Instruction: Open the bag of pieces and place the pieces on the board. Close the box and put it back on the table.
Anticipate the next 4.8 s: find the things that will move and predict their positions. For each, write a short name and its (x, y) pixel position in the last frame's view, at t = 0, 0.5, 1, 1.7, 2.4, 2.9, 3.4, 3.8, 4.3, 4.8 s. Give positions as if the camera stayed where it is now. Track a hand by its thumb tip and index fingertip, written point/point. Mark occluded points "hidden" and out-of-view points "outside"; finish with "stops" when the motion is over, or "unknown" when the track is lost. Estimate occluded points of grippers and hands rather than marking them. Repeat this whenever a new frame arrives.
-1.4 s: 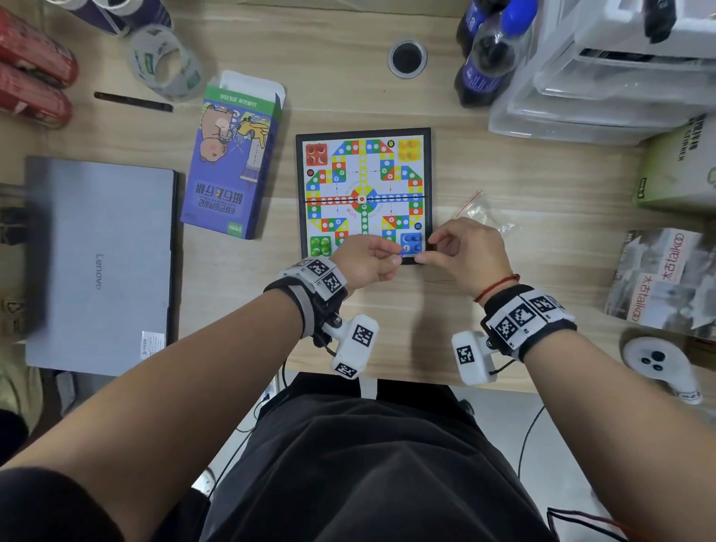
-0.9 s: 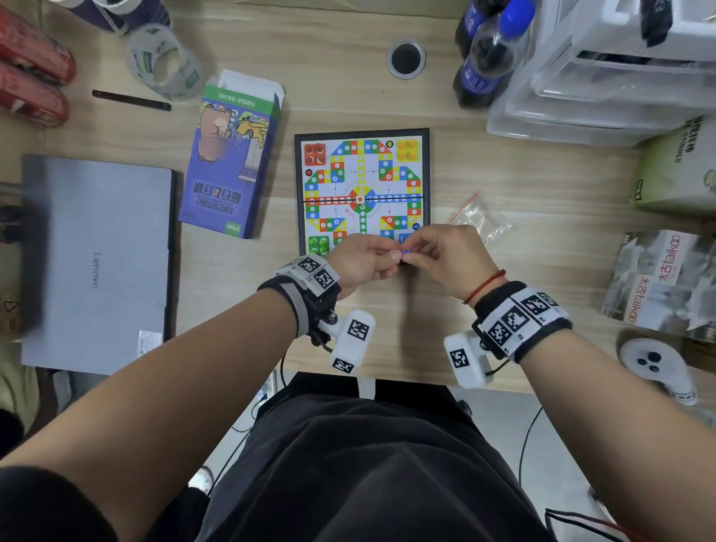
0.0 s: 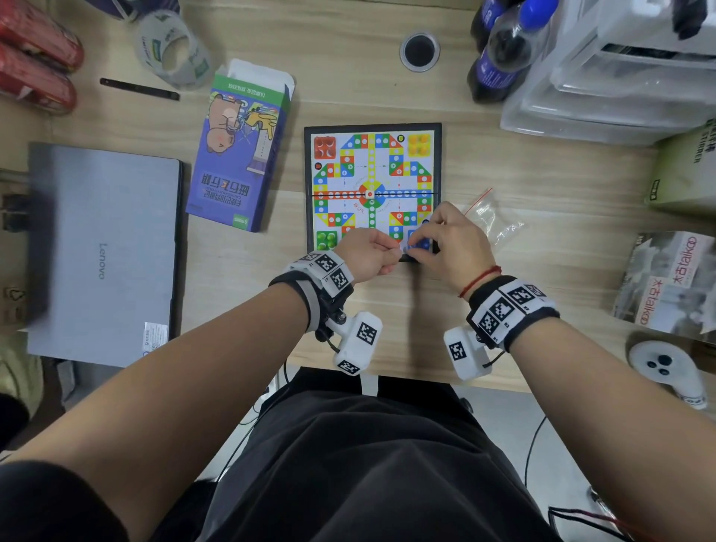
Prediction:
purple cardboard game box: (241, 148) (241, 148) (241, 148) (232, 126) (226, 115) (236, 113) (249, 101) (213, 83) (134, 102) (144, 93)
small clear plastic bag: (492, 220) (492, 220) (492, 220) (391, 132) outside outside hidden hidden hidden hidden
left hand: (397, 254)/(394, 249) (401, 254)/(401, 245) (400, 245)/(400, 239) (290, 175)/(202, 133) (247, 175)/(192, 109) (264, 175)/(201, 91) (283, 179)/(194, 70) (262, 180)/(144, 13) (203, 155)/outside (200, 135)/outside
right hand: (408, 250)/(413, 245) (421, 252)/(423, 228) (456, 248)/(444, 214) (400, 146)/(399, 148) (224, 18)/outside (287, 63)/(296, 86) (295, 27)/(298, 25) outside outside (121, 15)/outside

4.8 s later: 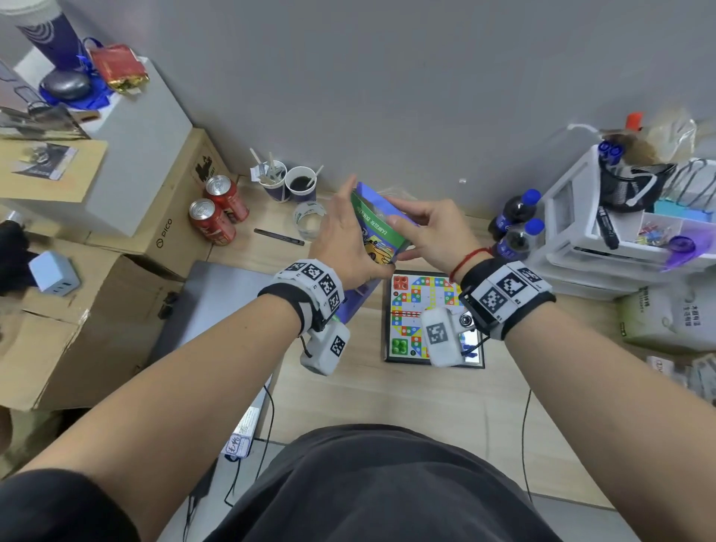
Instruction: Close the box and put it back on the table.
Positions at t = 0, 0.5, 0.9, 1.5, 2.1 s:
purple cardboard game box: (371, 246) (372, 256) (368, 249) (393, 221) (377, 212)
left hand: (395, 266)/(354, 181) (398, 266)/(366, 203) (397, 251)/(366, 176) (385, 256)/(346, 209) (345, 298)/(348, 289)
right hand: (389, 220)/(380, 197) (384, 226)/(371, 206) (389, 230)/(390, 203) (418, 220)/(420, 225) (411, 235)/(415, 238)

